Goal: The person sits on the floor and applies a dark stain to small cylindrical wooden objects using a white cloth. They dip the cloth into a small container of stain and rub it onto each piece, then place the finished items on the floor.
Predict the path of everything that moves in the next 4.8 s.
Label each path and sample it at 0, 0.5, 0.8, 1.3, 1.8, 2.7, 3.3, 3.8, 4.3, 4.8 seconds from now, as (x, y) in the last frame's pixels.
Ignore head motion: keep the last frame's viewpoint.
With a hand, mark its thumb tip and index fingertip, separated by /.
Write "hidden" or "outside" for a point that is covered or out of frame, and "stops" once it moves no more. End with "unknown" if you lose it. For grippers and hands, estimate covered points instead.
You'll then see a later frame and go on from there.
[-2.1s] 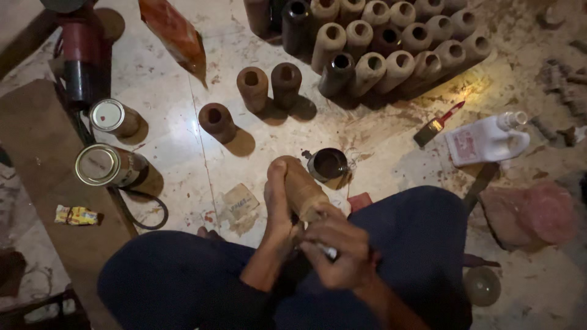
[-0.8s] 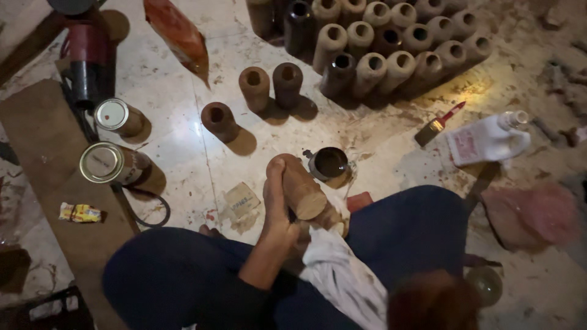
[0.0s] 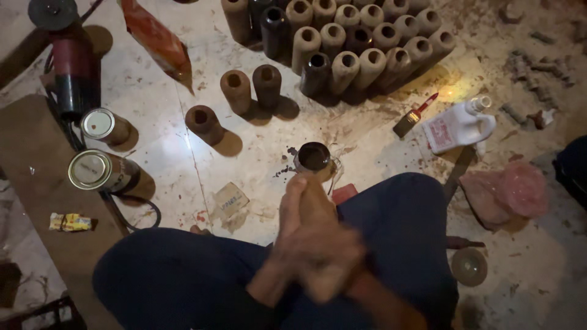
brown wooden vase: (314, 197) (303, 197) (297, 201) (292, 197) (294, 198) (288, 200) (291, 199) (286, 199) (283, 196) (281, 192)
white cloth: (318, 257) (310, 254) (348, 211) hidden hidden hidden hidden hidden (313, 198) (313, 198)
small white-handled stain applicator: hidden hidden (392, 215) (323, 237) (321, 234) (316, 239) (313, 243) (332, 199) (347, 164) hidden
left hand: (309, 204)/(304, 183) (285, 185)/(299, 180) (272, 178)/(295, 181) (267, 179)/(292, 181) (271, 180)/(294, 183) (263, 179)/(287, 185) (263, 178)/(292, 184) (259, 177)/(284, 178) (254, 179)/(274, 178) (249, 178)/(275, 178)
right hand: (309, 256)/(315, 249) (324, 219)/(323, 217) (370, 193)/(371, 189) (302, 224)/(305, 216) (300, 220)/(303, 213) (299, 228)/(306, 221) (297, 232)/(301, 224) (302, 223)/(307, 219) (332, 162)/(333, 156) (311, 166)/(317, 166)

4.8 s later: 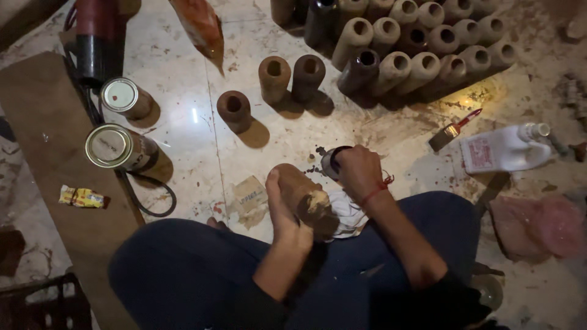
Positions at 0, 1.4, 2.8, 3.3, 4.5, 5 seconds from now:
brown wooden vase: (301, 191) (300, 196) (298, 195) (299, 195) (298, 125) (314, 106)
small white-handled stain applicator: hidden (332, 239) (337, 238) (343, 224) (302, 221) (303, 225)
left hand: (271, 173)/(294, 175) (272, 176)/(297, 177) (271, 174)/(297, 177) (270, 175)/(296, 178) (316, 132)/(280, 106) (316, 123)/(293, 85)
right hand: (333, 166)/(340, 167) (317, 222)/(322, 216) (321, 223)/(329, 216) (324, 214)/(328, 211) (294, 224)/(293, 216) (291, 226)/(291, 222)

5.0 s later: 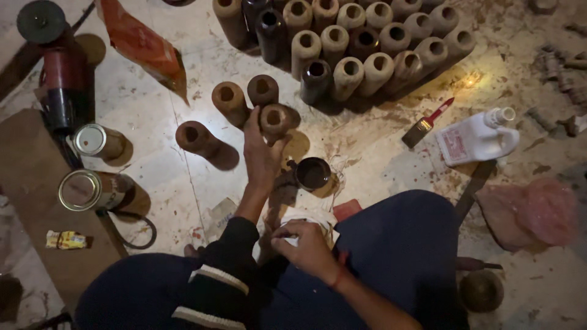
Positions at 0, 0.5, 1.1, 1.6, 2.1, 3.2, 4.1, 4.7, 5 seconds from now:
reddish-brown wooden vase: (196, 139) (197, 137) (227, 185) (267, 186) (279, 190) stops
small white-handled stain applicator: (288, 239) (348, 194) hidden hidden (310, 214) (316, 218) (312, 214) (300, 212) (298, 239)
left hand: (287, 137)/(256, 104) (221, 136)/(156, 125) (189, 176)/(214, 163) (240, 164)/(266, 162) (250, 171)/(276, 173) (249, 168)/(275, 170) (250, 170)/(273, 171) (252, 168)/(274, 172) (249, 169)/(269, 171)
right hand: (275, 241)/(276, 237) (334, 193)/(330, 185) (326, 171)/(326, 171) (328, 171)/(327, 165) (287, 211)/(284, 198) (298, 209)/(301, 202) (290, 205)/(292, 201) (285, 199)/(289, 193) (282, 227)/(284, 218)

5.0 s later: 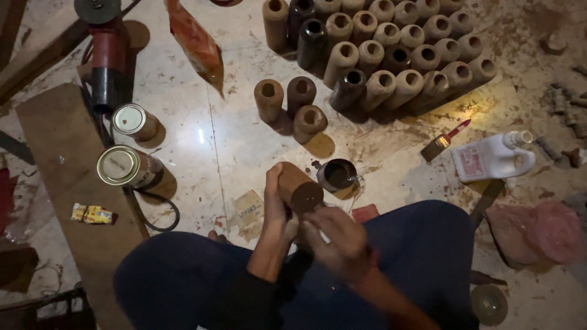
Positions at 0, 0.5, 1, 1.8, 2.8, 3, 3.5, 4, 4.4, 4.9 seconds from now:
reddish-brown wooden vase: (298, 187) (296, 189) (299, 188) (270, 130) (279, 130) stops
dark glossy wooden vase: (348, 89) (348, 89) (348, 89) (348, 89) (342, 87) (337, 81) (278, 186) (292, 185) (302, 197) (291, 184)
small white-handled stain applicator: (322, 235) (329, 227) (323, 233) (291, 237) hidden hidden hidden (350, 195) (354, 197) (363, 196)
left hand: (275, 165)/(291, 169) (273, 165)/(293, 170) (274, 167)/(291, 171) (286, 138)/(259, 110) (349, 100)/(337, 56) (351, 87)/(331, 58) (256, 160)/(277, 163) (266, 166)/(301, 167) (282, 175)/(313, 176) (269, 168)/(297, 166)
right hand: (307, 221)/(310, 212) (316, 210)/(320, 205) (307, 218)/(312, 213) (280, 241)/(279, 237) (262, 248)/(265, 245) (263, 246)/(263, 242) (289, 231)/(294, 218) (338, 197)/(336, 193) (343, 194)/(341, 188) (340, 179)/(340, 176)

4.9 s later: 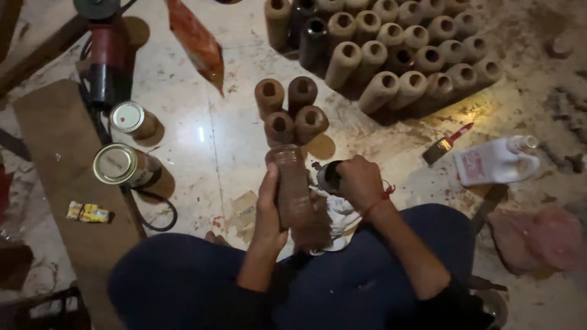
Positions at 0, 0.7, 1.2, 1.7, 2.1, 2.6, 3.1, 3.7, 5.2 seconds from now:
dark glossy wooden vase: (291, 185) (311, 195) (317, 204) (319, 207) stops
small white-handled stain applicator: (363, 198) (380, 198) (373, 203) (366, 209) (361, 213) (362, 214) (364, 215) hidden (351, 224)
left hand: (268, 169)/(297, 167) (288, 168)/(316, 171) (303, 177)/(327, 182) (313, 180)/(335, 183) (314, 182)/(336, 189) (306, 179)/(329, 188) (308, 177)/(331, 189) (310, 177)/(334, 187) (320, 184)/(336, 183)
right hand: (340, 180)/(340, 178) (363, 205)/(363, 193) (326, 226)/(325, 223) (326, 227)/(325, 220) (333, 225)/(334, 211) (321, 243)/(319, 236) (335, 221)/(336, 213) (325, 233)/(325, 228) (336, 212)/(337, 207)

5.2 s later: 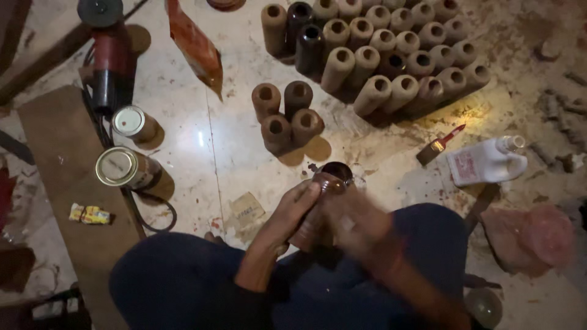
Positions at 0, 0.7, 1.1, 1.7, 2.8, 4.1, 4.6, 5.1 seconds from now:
dark glossy wooden vase: (316, 211) (316, 215) (318, 212) (328, 211) (337, 216) (236, 106) (239, 109) (239, 109)
small white-handled stain applicator: (347, 223) (345, 222) (362, 214) (386, 203) (365, 241) hidden (295, 283) hidden
left hand: (316, 184)/(332, 184) (311, 181)/(330, 184) (310, 181)/(326, 176) (320, 200)/(331, 174) (328, 236)/(332, 183) (240, 107)/(215, 77) (232, 116)/(193, 75) (340, 85)/(332, 45)
right hand: (332, 211)/(332, 207) (326, 217)/(326, 213) (316, 228)/(317, 220) (378, 199)/(375, 195) (339, 226)/(341, 218) (277, 294)/(272, 294) (286, 267)/(279, 270) (277, 218)/(271, 226)

